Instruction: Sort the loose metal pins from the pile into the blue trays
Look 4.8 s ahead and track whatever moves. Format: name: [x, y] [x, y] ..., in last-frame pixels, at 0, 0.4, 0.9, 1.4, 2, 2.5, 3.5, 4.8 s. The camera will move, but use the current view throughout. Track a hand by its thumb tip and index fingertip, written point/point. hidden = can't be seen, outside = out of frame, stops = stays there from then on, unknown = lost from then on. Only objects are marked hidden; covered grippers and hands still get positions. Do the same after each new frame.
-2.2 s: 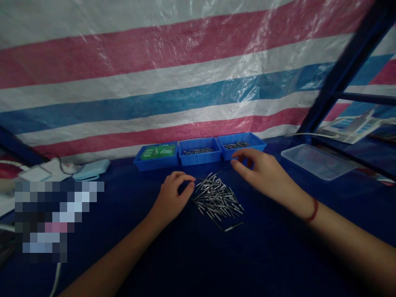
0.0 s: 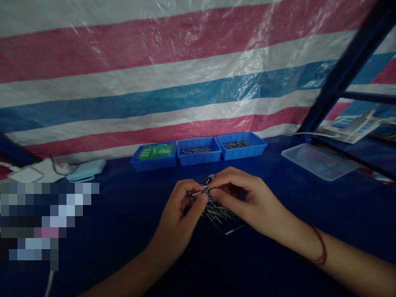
thin metal pin: hidden hidden hidden hidden [206, 191] [205, 190] [208, 187] [244, 145]
left hand: [203, 196]/[204, 194] [201, 197]/[200, 194] [195, 188]/[197, 182] [197, 195]/[196, 193] [198, 190]/[200, 190] [198, 192]/[201, 188] [196, 192]/[201, 188] [192, 198]/[202, 194]
right hand: [214, 192]/[207, 191] [209, 197]/[204, 199] [248, 143]/[250, 138] [229, 165]/[224, 162] [211, 199]/[206, 194] [208, 195]/[204, 199] [211, 190]/[210, 189] [247, 147]/[244, 145]

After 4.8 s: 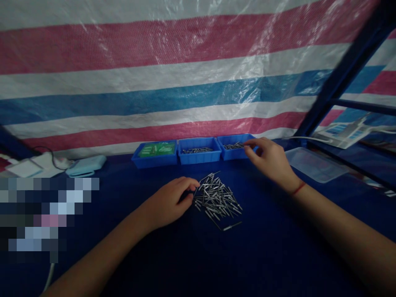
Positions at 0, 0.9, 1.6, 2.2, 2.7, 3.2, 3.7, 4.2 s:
thin metal pin: hidden hidden [205, 185] [204, 186] [206, 186] [212, 185] [252, 134] hidden
left hand: [192, 195]/[202, 191] [201, 196]/[203, 198] [203, 189]/[206, 186] [200, 187]/[206, 185] [200, 187]/[205, 185] [200, 187]/[205, 187] [200, 188]/[202, 178] [197, 200]/[197, 197]
right hand: [246, 148]/[243, 146] [212, 198]/[209, 192] [212, 189]/[209, 196] [210, 193]/[207, 201] [210, 191]/[208, 197] [216, 190]/[214, 192] [249, 140]/[246, 140] [236, 158]/[233, 154]

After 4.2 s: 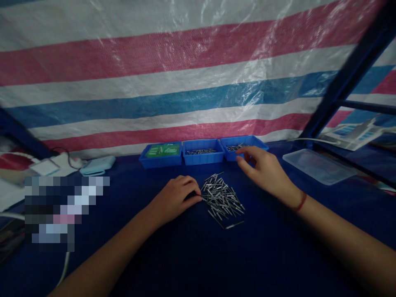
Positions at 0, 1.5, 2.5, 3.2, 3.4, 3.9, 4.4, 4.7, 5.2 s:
thin metal pin: hidden [209, 184] [214, 182] [214, 175] [246, 136] hidden hidden hidden hidden
left hand: [201, 198]/[201, 196] [202, 184]/[205, 183] [204, 186]/[207, 185] [200, 183]/[205, 180] [202, 185]/[204, 177] [201, 195]/[205, 192] [206, 194]/[213, 187] [205, 191]/[208, 192] [206, 193]/[208, 194]
right hand: [239, 158]/[236, 155] [214, 190]/[209, 193] [217, 184]/[216, 186] [229, 171]/[221, 172] [247, 143]/[243, 140] [240, 159]/[234, 156] [222, 184]/[219, 186] stops

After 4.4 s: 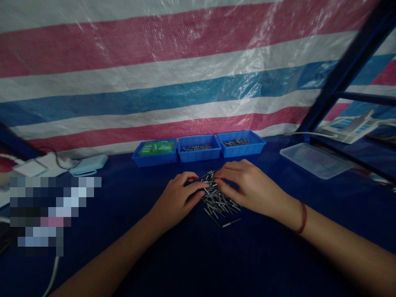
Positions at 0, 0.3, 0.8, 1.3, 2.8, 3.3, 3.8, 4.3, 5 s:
left hand: [202, 193]/[209, 185] [200, 190]/[204, 190] [202, 192]/[204, 192] [201, 186]/[205, 189] [200, 188]/[202, 185] [201, 188]/[200, 185] [200, 187]/[200, 176] [194, 194]/[200, 191] [200, 187]/[202, 188]
right hand: [218, 182]/[215, 184] [218, 181]/[214, 183] [218, 181]/[214, 184] [211, 184]/[207, 183] [212, 184]/[207, 185] [210, 185]/[206, 191] [246, 141]/[245, 136] [234, 156]/[230, 154] [209, 197]/[208, 199]

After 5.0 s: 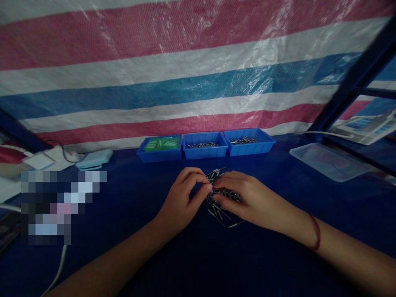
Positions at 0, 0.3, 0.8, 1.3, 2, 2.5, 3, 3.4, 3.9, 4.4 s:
thin metal pin: [212, 189] [213, 185] [214, 187] [215, 187] [214, 186] [214, 179] [233, 151] hidden hidden hidden
left hand: [207, 185]/[209, 186] [210, 188]/[214, 185] [209, 187]/[211, 189] [210, 187]/[212, 189] [208, 186]/[216, 186] [204, 181]/[209, 180] [204, 181]/[205, 170] [199, 184]/[206, 180] [203, 196]/[205, 196] [199, 180]/[203, 185]
right hand: [216, 196]/[214, 198] [211, 195]/[213, 203] [212, 194]/[214, 203] [213, 194]/[214, 202] [214, 192]/[215, 198] [219, 181]/[217, 183] [240, 152]/[235, 155] [250, 146]/[246, 143] [230, 170]/[225, 168] [220, 185]/[213, 183]

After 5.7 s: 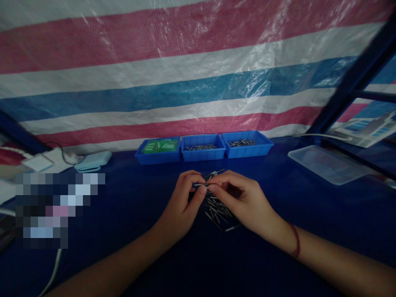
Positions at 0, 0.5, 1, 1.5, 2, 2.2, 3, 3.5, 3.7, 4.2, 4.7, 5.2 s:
thin metal pin: [206, 185] [202, 181] [249, 142] hidden hidden hidden hidden hidden hidden hidden hidden hidden
left hand: [202, 188]/[206, 185] [200, 187]/[200, 182] [199, 186]/[202, 179] [197, 191]/[198, 193] [205, 192]/[206, 184] [205, 191]/[206, 181] [201, 188]/[205, 188] [200, 186]/[206, 184] [198, 185]/[205, 183] [202, 188]/[206, 190] [205, 191]/[209, 178] [202, 193]/[209, 188]
right hand: [211, 188]/[208, 187] [213, 184]/[209, 187] [251, 141]/[251, 143] [230, 167]/[227, 170] [211, 197]/[205, 198] [211, 194]/[203, 195] [211, 196]/[204, 200] [213, 193]/[207, 194] [214, 188]/[209, 190] [216, 190]/[210, 190] [251, 141]/[251, 140] [237, 159]/[233, 155]

